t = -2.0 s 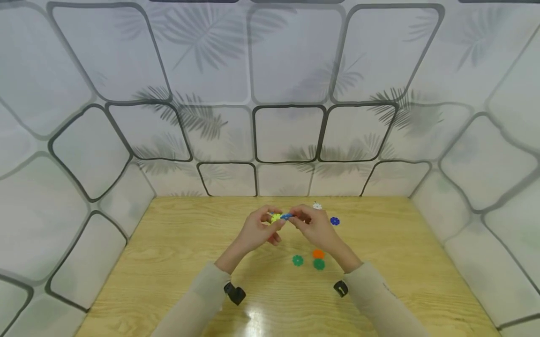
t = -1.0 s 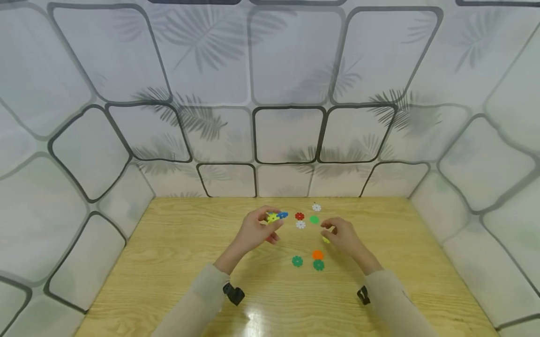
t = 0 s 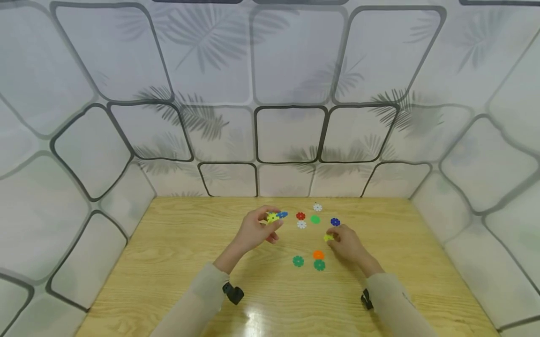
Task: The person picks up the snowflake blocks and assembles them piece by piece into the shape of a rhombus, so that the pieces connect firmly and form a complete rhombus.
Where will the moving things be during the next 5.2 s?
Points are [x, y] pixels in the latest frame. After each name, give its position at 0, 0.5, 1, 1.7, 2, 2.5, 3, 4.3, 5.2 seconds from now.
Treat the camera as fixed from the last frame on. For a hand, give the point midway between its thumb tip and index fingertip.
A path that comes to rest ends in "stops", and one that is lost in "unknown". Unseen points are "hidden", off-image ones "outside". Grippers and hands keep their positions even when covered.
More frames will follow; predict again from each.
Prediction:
yellow snowflake block: [329, 238] [329, 236] [324, 229] [314, 217] [310, 214] [302, 213] [297, 212] stops
right hand: [327, 238] [327, 237] [324, 227] [315, 216] [311, 213] [302, 211] [297, 210] [294, 210] [292, 211]

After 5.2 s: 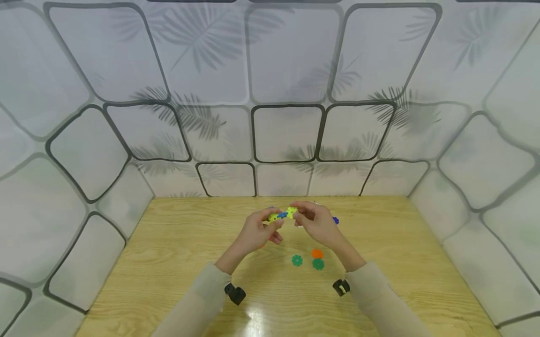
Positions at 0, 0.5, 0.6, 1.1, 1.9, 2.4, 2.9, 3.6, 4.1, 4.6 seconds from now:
multicolored chain of snowflake blocks: [274, 218] [274, 216] [274, 216] [273, 217] [273, 218] [273, 215] [272, 218] [270, 227] stops
yellow snowflake block: [291, 213] [292, 215] [292, 214] [292, 213] [291, 214] [290, 211] [291, 211] [287, 211] [282, 207] [281, 206]
right hand: [290, 210] [291, 214] [291, 212] [292, 210] [292, 212] [290, 209] [291, 209] [288, 210] [297, 213] [308, 236]

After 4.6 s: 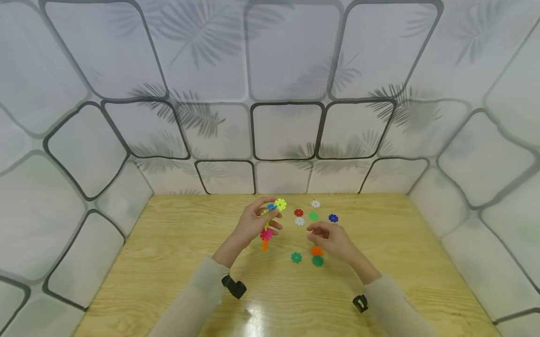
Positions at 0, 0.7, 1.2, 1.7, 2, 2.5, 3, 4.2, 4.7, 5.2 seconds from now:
dark green snowflake block: [317, 261] [317, 261] [316, 260] [318, 254] [316, 251] [310, 228] [302, 213] [294, 208] stops
right hand: [307, 234] [315, 250] [315, 251] [316, 248] [316, 247] [312, 227] [304, 213] [296, 207] stops

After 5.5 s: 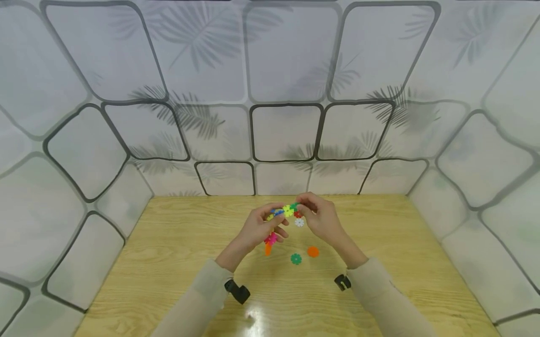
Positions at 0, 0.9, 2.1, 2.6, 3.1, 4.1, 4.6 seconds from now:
yellow snowflake block: [289, 211] [281, 215] [274, 210] [273, 210] [275, 212] [276, 216] [277, 216]
dark green snowflake block: [294, 207] [288, 213] [282, 207] [282, 207] [281, 207] [284, 212] [285, 213]
orange snowflake block: [313, 252] [313, 252] [312, 249] [313, 250] [310, 245] [306, 214] [302, 210]
right hand: [296, 205] [293, 211] [309, 247] [311, 251] [311, 241] [307, 211] [303, 206]

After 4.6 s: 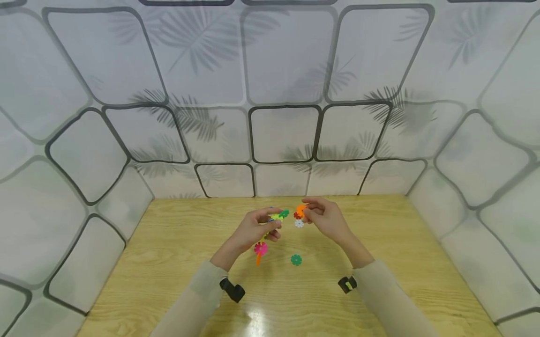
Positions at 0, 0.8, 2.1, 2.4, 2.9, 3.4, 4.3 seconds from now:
dark green snowflake block: [284, 213] [285, 215] [286, 217] [285, 218] [283, 219] [282, 220] [272, 207]
orange snowflake block: [301, 211] [295, 211] [294, 213] [293, 213] [290, 214] [289, 214] [278, 202]
left hand: [282, 217] [283, 218] [286, 219] [285, 219] [287, 219] [287, 219] [277, 200]
right hand: [302, 206] [296, 207] [294, 208] [293, 208] [291, 208] [291, 208] [294, 237]

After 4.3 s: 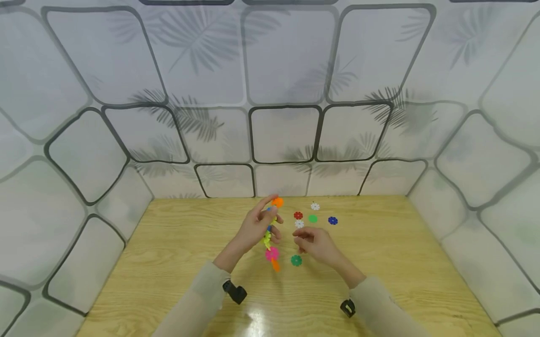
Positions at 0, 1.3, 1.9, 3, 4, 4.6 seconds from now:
multicolored chain of snowflake blocks: [268, 239] [263, 243] [262, 244] [271, 244] [274, 244] [278, 245]
dark green snowflake block: [296, 260] [296, 258] [298, 259] [290, 219] stops
right hand: [294, 237] [295, 260] [296, 259] [292, 221] stops

